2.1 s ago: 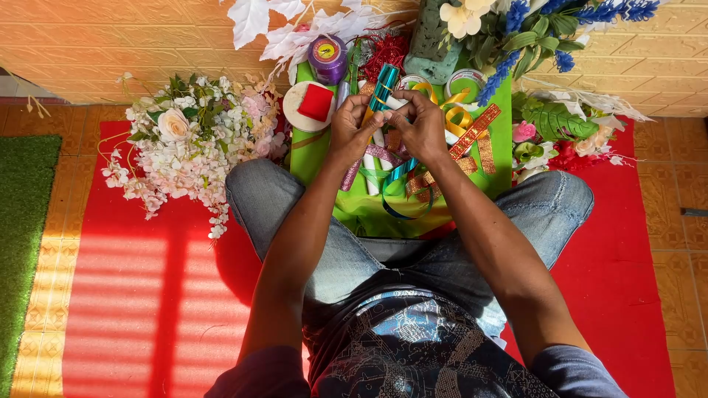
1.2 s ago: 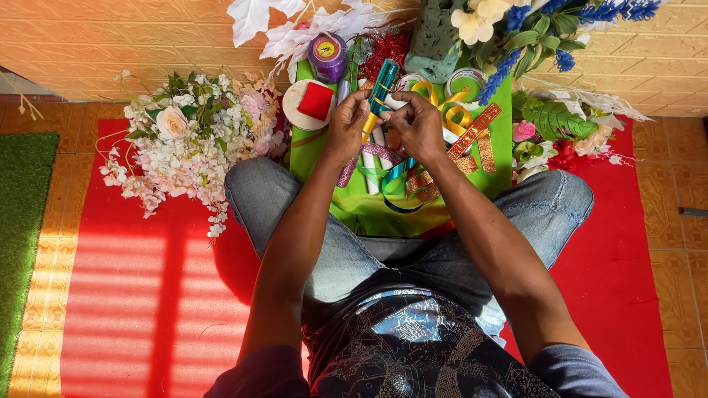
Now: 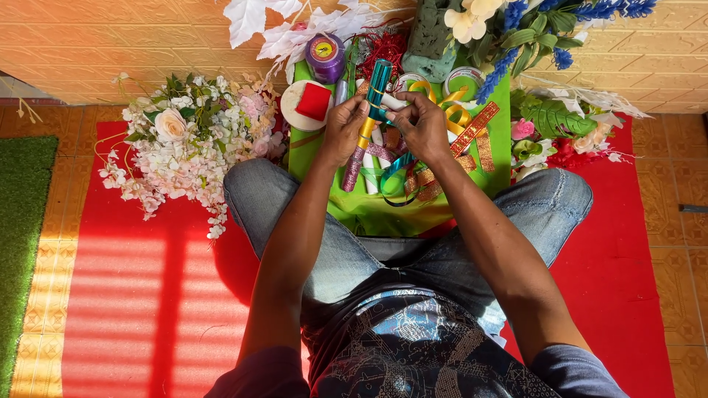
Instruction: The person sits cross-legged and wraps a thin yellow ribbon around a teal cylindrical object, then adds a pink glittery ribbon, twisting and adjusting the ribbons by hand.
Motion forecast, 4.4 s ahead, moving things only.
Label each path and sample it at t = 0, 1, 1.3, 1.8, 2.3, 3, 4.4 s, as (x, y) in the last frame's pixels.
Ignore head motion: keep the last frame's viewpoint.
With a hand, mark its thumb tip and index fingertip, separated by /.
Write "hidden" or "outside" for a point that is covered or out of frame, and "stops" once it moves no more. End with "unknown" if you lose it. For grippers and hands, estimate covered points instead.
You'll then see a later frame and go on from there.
teal satin ribbon: (396, 167) (404, 149) (405, 152) (398, 148) (396, 167) stops
left hand: (368, 102)/(378, 100) (374, 105)/(380, 92) (372, 105)/(377, 91) (371, 102)/(376, 95) (368, 103)/(376, 99) (379, 106)/(378, 97) (383, 110)/(387, 103)
right hand: (391, 113)/(398, 97) (379, 82)/(386, 36) (377, 90)/(379, 50) (394, 98)/(409, 65) (387, 113)/(395, 88) (385, 115)/(394, 94) (386, 112)/(397, 95)

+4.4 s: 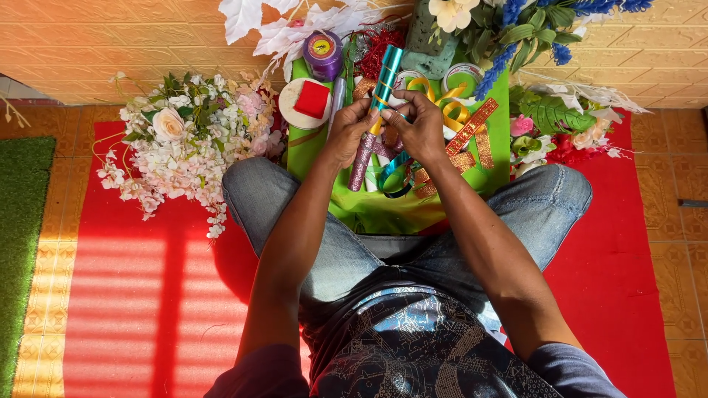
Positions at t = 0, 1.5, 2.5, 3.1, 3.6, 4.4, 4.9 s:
tube wrapped in teal, yellow and pink ribbon: (375, 118) (313, 83) (324, 91) (325, 92) (325, 92) (375, 117) (364, 107)
teal satin ribbon: (394, 166) (384, 90) (388, 94) (414, 103) (367, 92) (357, 101) (372, 101)
left hand: (380, 108)/(385, 102) (304, 77)/(316, 78) (313, 83)/(319, 80) (312, 84)/(318, 82) (313, 84)/(318, 84) (372, 109)/(376, 103) (355, 107)/(358, 104)
right hand: (384, 111)/(394, 93) (434, 96)/(437, 77) (485, 42)/(491, 31) (479, 24)/(481, 9) (449, 98)/(454, 75) (393, 154)/(405, 119) (387, 170)/(403, 122)

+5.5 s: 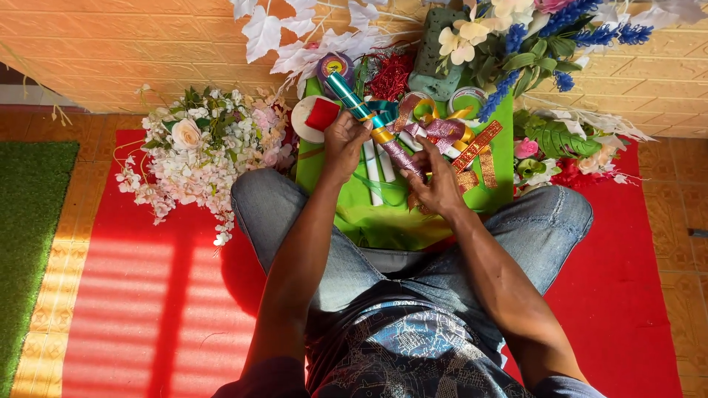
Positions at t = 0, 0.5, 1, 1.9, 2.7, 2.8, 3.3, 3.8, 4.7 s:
tube wrapped in teal, yellow and pink ribbon: (376, 128) (381, 131) (383, 132) (377, 132) (380, 132) (379, 132) (382, 134) (388, 141) (392, 143)
teal satin ribbon: (383, 111) (384, 109) (384, 110) (381, 109) (383, 113) (384, 113) (385, 117) (401, 136) (405, 150)
left hand: (372, 122)/(369, 114) (378, 124)/(374, 117) (381, 130)/(371, 110) (378, 127)/(367, 111) (386, 138)/(376, 114) (386, 136)/(377, 113) (387, 137)/(379, 115) (390, 143)/(384, 119) (392, 128)/(395, 122)
right hand: (408, 173)/(419, 136) (406, 167)/(415, 137) (408, 165)/(420, 135) (404, 167)/(418, 139) (426, 155)/(430, 139) (423, 155)/(429, 138) (437, 147)/(441, 128) (403, 144)/(404, 118) (399, 151)/(407, 124)

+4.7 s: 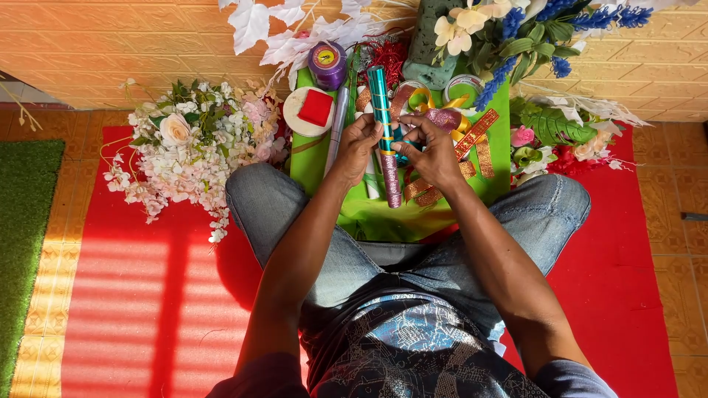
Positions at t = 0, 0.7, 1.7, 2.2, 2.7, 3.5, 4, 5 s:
tube wrapped in teal, yellow and pink ribbon: (386, 137) (385, 144) (380, 144) (382, 144) (384, 143) (397, 136) (418, 125) (419, 123)
teal satin ribbon: (399, 144) (400, 149) (398, 135) (398, 137) (395, 146) (400, 165) (408, 146) (405, 163)
left hand: (385, 121)/(388, 115) (372, 122)/(389, 119) (362, 119)/(388, 118) (372, 120)/(387, 121) (373, 119)/(389, 121) (383, 122)/(398, 127) (408, 145)/(410, 139) (408, 152)/(409, 136)
right hand: (393, 145)/(400, 118) (395, 149)/(403, 128) (391, 152)/(398, 132) (395, 152)/(405, 130) (389, 155)/(401, 125) (398, 149)/(415, 117) (415, 143)/(435, 116) (415, 144)/(440, 113)

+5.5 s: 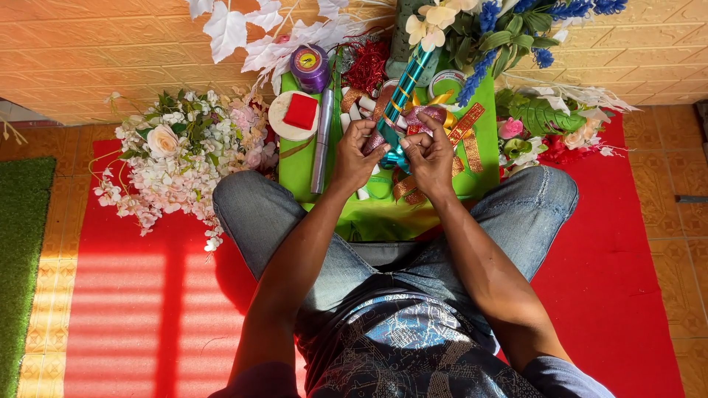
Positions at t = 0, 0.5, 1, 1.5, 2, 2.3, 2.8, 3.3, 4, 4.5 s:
tube wrapped in teal, yellow and pink ribbon: (396, 108) (398, 106) (397, 114) (400, 112) (397, 110) (396, 113) (396, 115) (397, 114) (394, 115) (381, 107)
left hand: (389, 145)/(374, 123) (388, 146)/(371, 135) (379, 142)/(376, 134) (386, 147)/(377, 136) (384, 140)/(376, 129) (386, 138)/(379, 129) (392, 142)/(388, 135) (395, 146)/(396, 134) (376, 137)/(384, 131) (375, 133)/(381, 127)
right hand: (403, 141)/(420, 113) (403, 141)/(416, 117) (407, 141)/(419, 117) (405, 142)/(415, 119) (407, 140)/(418, 119) (402, 143)/(413, 120) (394, 146)/(406, 122) (396, 145)/(408, 123) (392, 148)/(408, 119) (390, 151)/(405, 122)

